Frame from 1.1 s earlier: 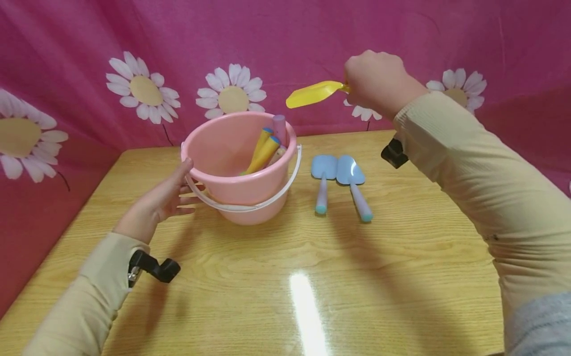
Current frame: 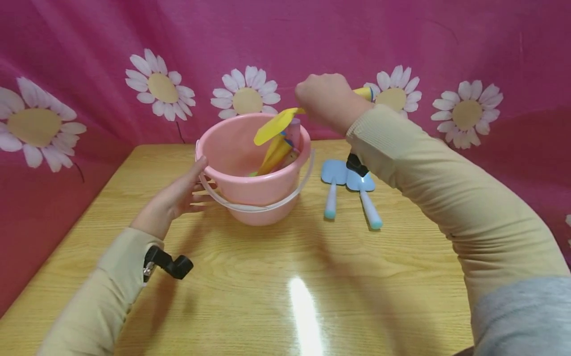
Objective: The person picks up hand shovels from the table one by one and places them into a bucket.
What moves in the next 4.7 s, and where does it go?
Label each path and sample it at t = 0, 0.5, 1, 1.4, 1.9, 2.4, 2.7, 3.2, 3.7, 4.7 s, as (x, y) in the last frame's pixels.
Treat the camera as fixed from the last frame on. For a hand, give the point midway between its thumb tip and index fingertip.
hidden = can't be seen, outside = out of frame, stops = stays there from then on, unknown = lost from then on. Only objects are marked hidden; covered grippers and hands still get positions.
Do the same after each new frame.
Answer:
yellow toy shovel: (291, 116) (272, 146) (261, 163) (254, 171) (261, 171) (272, 166) stops
right hand: (313, 118) (290, 136) (270, 155) (264, 158) (268, 158) (290, 149) (299, 145) (325, 147) (355, 170) (369, 206)

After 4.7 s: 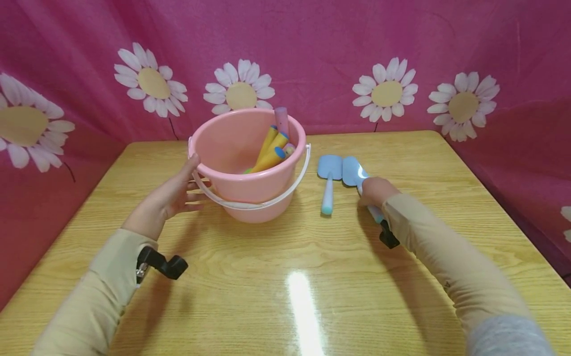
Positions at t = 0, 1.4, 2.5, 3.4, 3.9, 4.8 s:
blue pointed toy trowel: (360, 185) hidden (341, 102) (305, 111) (285, 129) (258, 154)

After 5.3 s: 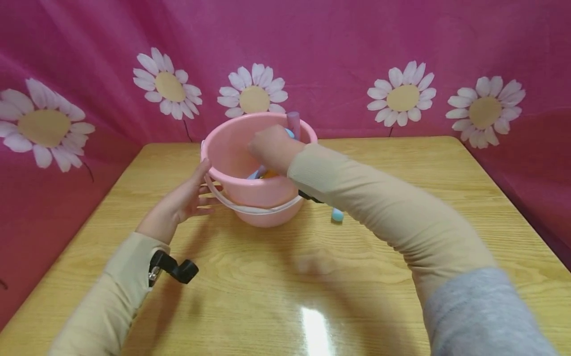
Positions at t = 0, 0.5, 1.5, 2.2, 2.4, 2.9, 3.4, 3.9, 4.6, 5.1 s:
blue pointed toy trowel: (266, 164) (262, 168) (229, 170) stops
blue square-bladed toy shovel: (337, 215) (337, 215) (337, 215) (337, 215) (337, 215) (337, 215) (343, 189) (344, 183) (353, 173) (372, 144)

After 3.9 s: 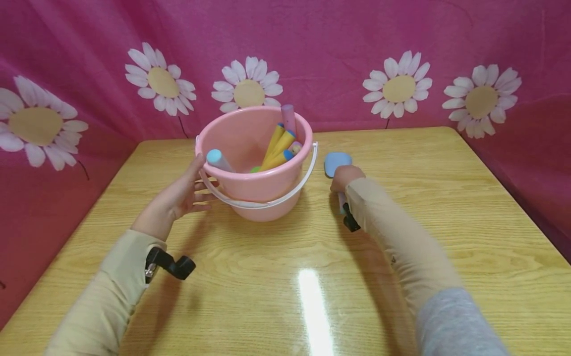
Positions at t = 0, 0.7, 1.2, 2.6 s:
blue square-bladed toy shovel: (339, 176) (347, 166) (365, 136) (347, 98)
right hand: (340, 189) (357, 178) (376, 149) (371, 104)

